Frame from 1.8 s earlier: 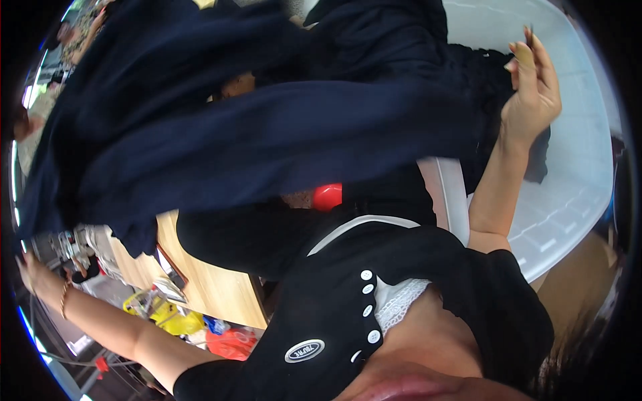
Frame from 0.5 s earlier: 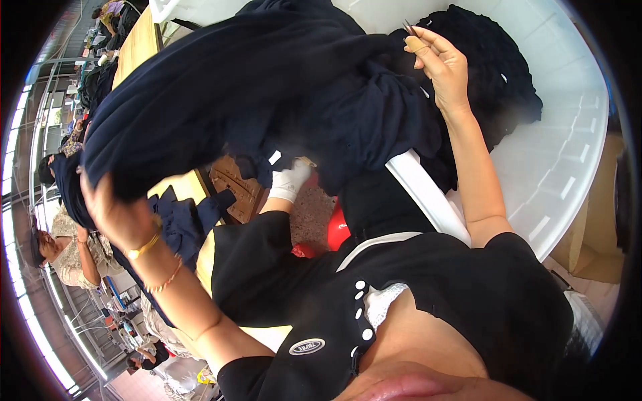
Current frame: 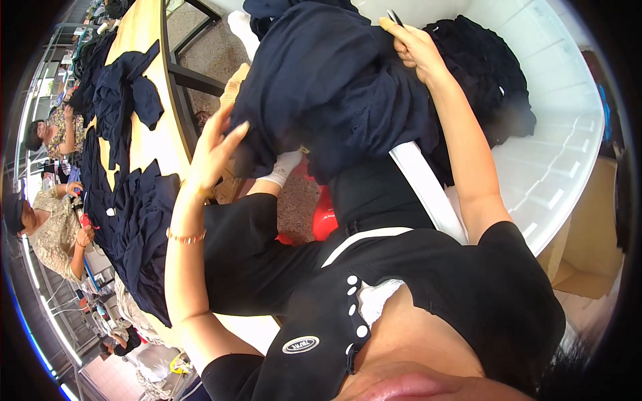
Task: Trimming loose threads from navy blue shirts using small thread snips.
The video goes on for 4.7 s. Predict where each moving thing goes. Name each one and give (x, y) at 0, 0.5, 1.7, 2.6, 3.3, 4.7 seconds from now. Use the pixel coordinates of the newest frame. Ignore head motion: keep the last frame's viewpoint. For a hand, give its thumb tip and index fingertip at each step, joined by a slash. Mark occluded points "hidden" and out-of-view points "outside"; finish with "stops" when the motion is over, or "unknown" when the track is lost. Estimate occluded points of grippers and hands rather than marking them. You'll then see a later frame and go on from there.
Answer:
small thread snips: (395, 19) (472, 32) (483, 132) (429, 61) (394, 78) (366, 90)
navy blue shirt: (326, 85) (366, 76) (386, 126) (387, 124) (365, 139) (356, 136)
left hand: (243, 129)/(232, 107) (308, 117)/(315, 107) (300, 148)/(311, 142) (358, 118)/(360, 107) (332, 112)/(331, 95) (323, 106)/(323, 94)
right hand: (388, 27)/(391, 38) (447, 23)/(438, 14) (470, 152)/(470, 140) (405, 70)/(402, 65) (379, 88)/(367, 59) (369, 102)/(357, 81)

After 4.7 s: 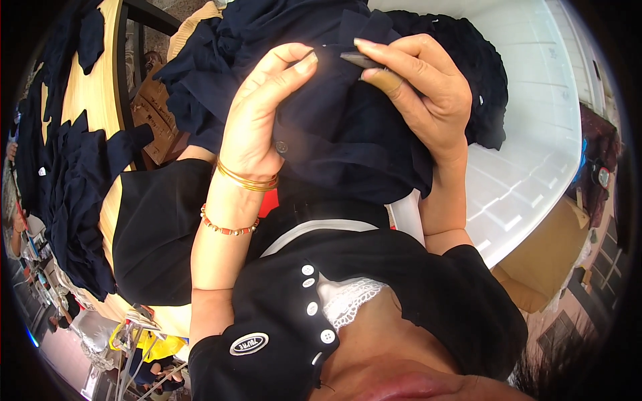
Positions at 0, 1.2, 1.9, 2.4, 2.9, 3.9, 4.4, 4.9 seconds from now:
small thread snips: (369, 62) (417, 20) (341, 53) (343, 38) outside (307, 50) outside (451, 14)
navy blue shirt: (336, 115) (380, 96) (378, 111) (382, 107) (379, 91) (354, 108) (92, 201) (36, 265)
left hand: (303, 66)/(307, 50) (281, 65)/(299, 48) (291, 74)/(313, 55) (291, 91)/(301, 61) (281, 82)/(295, 56) (281, 83)/(289, 72) unknown
right hand: (366, 77)/(364, 47) (377, 27)/(389, 8) (348, 70)/(326, 38) (315, 63)/(326, 54) outside (327, 62)/(309, 31) (459, 18)/outside (443, 26)/(448, 4)

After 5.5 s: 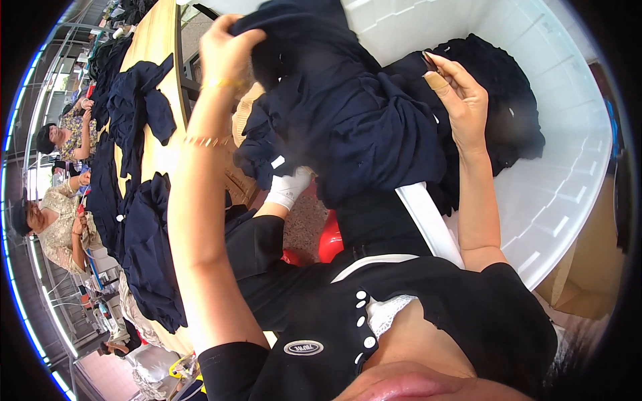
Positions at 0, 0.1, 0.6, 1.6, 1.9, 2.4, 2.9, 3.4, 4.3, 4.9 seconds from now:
small thread snips: (432, 64) (431, 63) (411, 63) (403, 92) (377, 164) (369, 107) (368, 58) (335, 110) (343, 95) (361, 98)
navy blue shirt: (301, 40) (293, 49) (331, 132) (351, 133) (344, 140) (341, 159) (334, 137) (334, 141) (346, 148) (349, 139)
left hand: (258, 35)/(247, 24) (220, 45)/(209, 27) (276, 171)/(279, 164) (332, 111)/(333, 103) (338, 90)/(338, 72) (318, 140)/(311, 112) (291, 126)/(300, 112) (286, 129)/(304, 114) (302, 137)/(317, 116) (299, 150)/(306, 129)
right hand: (426, 76)/(426, 56) (426, 76)/(426, 55) (410, 79)/(409, 55) (382, 100)/(383, 86) (365, 162)/(361, 150) (356, 133)/(340, 97) (347, 77)/(343, 45) (334, 122)/(312, 97) (332, 115)/(332, 93) (335, 114)/(348, 104)

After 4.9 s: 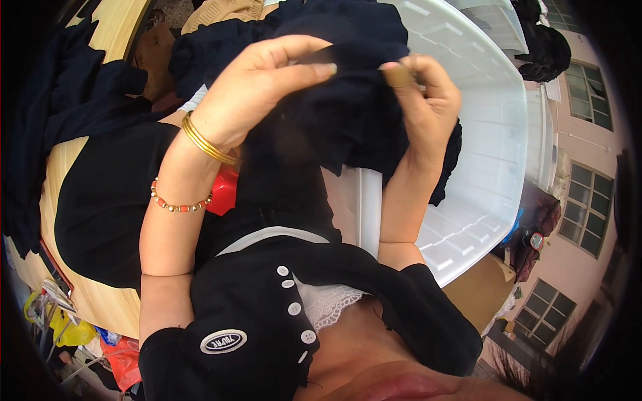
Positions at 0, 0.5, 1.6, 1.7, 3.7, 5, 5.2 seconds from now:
small thread snips: (415, 78) (400, 82) (462, 78) (466, 79) (481, 105) (505, 196) (519, 243)
navy blue shirt: (336, 95) (332, 104) (362, 108) (364, 110) (41, 109) stops
navy blue shirt: hidden hidden hidden hidden (379, 99) (394, 154) (413, 170)
left hand: (326, 69)/(340, 57) (326, 58)/(341, 48) (335, 87)/(346, 67) (336, 89)/(348, 68) unknown
right hand: (381, 68)/(394, 71) (372, 88)/(390, 52) (422, 62)/(432, 61) (428, 60)/(437, 60) (488, 124)/(503, 105) (478, 164)/(482, 152) (518, 213)/(510, 194)

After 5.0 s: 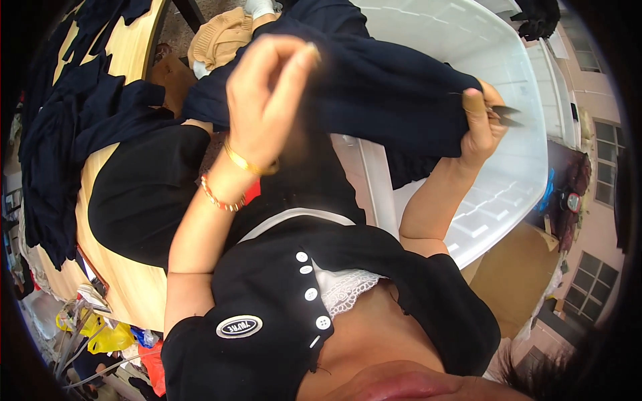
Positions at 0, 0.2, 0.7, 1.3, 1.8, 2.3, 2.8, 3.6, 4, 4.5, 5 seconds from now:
small thread snips: (502, 115) (536, 165) (547, 125) (553, 87) (429, 69) (406, 46) (407, 31) (430, 48) (387, 22) (377, 15) (385, 12)
navy blue shirt: (366, 90) (393, 104) (305, 59) (399, 39) (351, 77) (344, 63) (370, 66) (367, 61) (355, 62) (350, 64) (347, 55)
left hand: (306, 58)/(304, 57) (358, 42)/(358, 28) unknown
right hand: (462, 89)/(462, 78) (522, 130)/(508, 115) outside/(524, 9) (539, 79)/(530, 81) (418, 73)/(412, 65) (397, 41)/(401, 31) (401, 35)/(413, 19) (408, 33)/(411, 40) (381, 28)/(389, 6) (375, 23)/(381, 5) (378, 20)/(385, 4)

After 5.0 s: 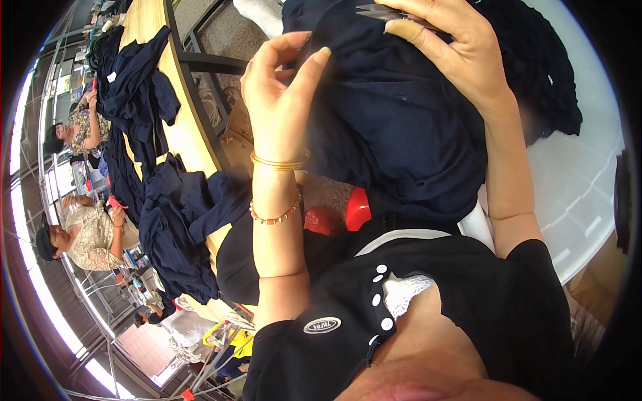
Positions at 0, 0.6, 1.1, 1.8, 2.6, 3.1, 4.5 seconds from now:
small thread snips: (393, 14) (337, 57) (326, 59) (332, 55) (343, 51) (337, 53) hidden
navy blue shirt: (386, 100) (376, 128) (358, 139) (368, 136) (368, 139) (372, 141) (147, 192)
left hand: (322, 52)/(309, 42) (298, 61)/(305, 49) (297, 61)/(286, 34) (297, 59)/(283, 31) (302, 57)/(289, 29) (304, 57)/(292, 31) (176, 143)/(174, 122)
right hand: (392, 31)/(383, 1) (345, 65)/(328, 40) (345, 69)/(326, 45) (341, 62)/(326, 41) (347, 63)/(331, 44) (348, 56)/(335, 37) outside

